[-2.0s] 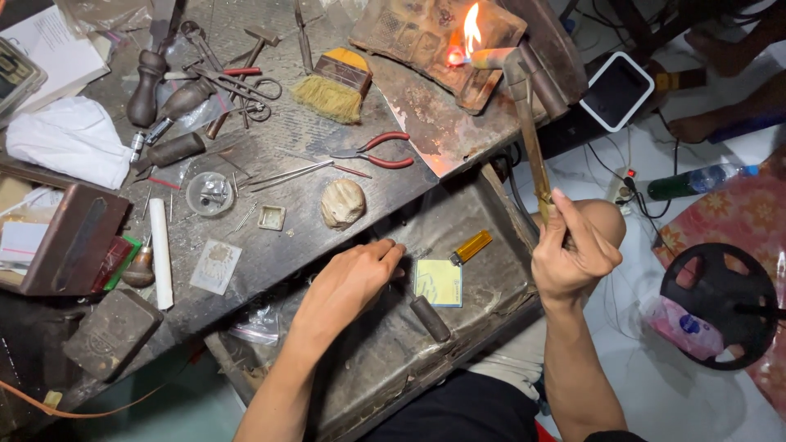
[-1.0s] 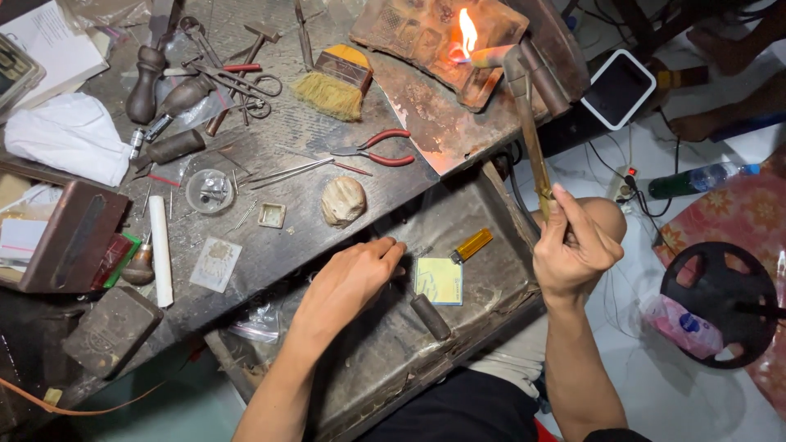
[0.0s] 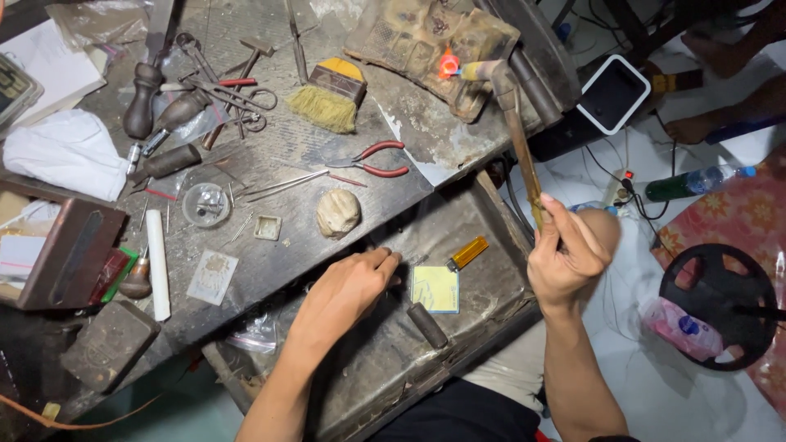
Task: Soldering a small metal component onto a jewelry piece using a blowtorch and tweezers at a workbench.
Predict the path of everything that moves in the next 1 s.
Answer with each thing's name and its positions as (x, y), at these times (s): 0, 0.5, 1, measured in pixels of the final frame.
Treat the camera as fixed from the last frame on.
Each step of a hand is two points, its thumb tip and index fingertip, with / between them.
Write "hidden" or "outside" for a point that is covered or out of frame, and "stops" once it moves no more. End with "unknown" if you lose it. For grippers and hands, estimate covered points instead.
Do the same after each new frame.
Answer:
brass blowtorch: (519, 142) (522, 136) (532, 128)
right hand: (550, 205)/(541, 198) (545, 197)/(541, 190) (559, 190)/(552, 183)

